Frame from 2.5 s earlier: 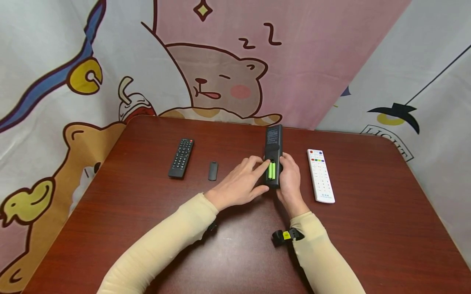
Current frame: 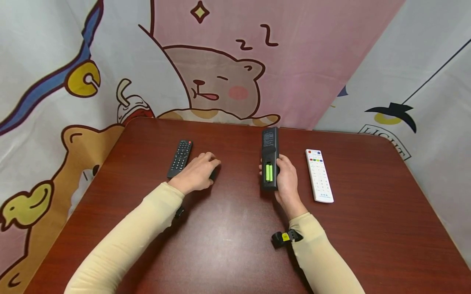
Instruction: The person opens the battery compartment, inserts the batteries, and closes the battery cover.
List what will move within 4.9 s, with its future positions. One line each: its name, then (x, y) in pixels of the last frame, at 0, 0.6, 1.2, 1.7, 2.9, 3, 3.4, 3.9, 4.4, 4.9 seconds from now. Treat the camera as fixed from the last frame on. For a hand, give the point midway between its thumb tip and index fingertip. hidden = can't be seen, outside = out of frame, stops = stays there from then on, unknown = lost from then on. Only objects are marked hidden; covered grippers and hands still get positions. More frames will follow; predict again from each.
black battery cover: (214, 173) (214, 172) (216, 170) (228, 167) (248, 166) (250, 167) (255, 167) (259, 170) stops
left hand: (221, 172) (221, 172) (227, 168) (238, 165) (257, 166) (259, 166) (263, 168) (268, 171) stops

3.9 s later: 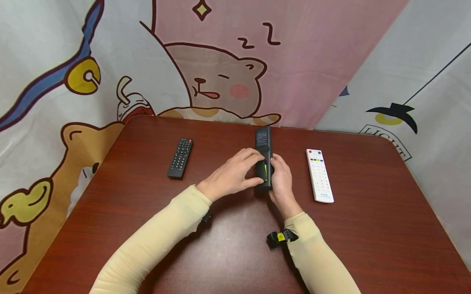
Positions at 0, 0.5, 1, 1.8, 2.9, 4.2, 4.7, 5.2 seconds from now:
long black remote control: (263, 158) (264, 158) (264, 158) (264, 157) (266, 157) (272, 158) (280, 159) (288, 157)
black battery cover: (261, 170) (261, 170) (262, 171) (262, 171) (266, 172) (272, 174) (281, 174) (289, 174)
left hand: (269, 170) (269, 171) (270, 171) (270, 172) (272, 172) (274, 176) (263, 170) (251, 164)
right hand: (273, 155) (273, 155) (274, 155) (273, 155) (276, 154) (283, 154) (290, 155) (298, 154)

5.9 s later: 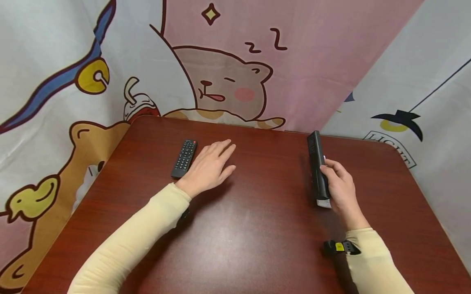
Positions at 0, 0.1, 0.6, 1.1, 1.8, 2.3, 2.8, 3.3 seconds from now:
long black remote control: (319, 165) (323, 166) (338, 169) (347, 173) (350, 179) stops
left hand: (240, 156) (238, 154) (231, 149) (228, 148) (224, 145) stops
right hand: (326, 163) (330, 164) (346, 167) (357, 173) (361, 181) (359, 183) (356, 183) (351, 170)

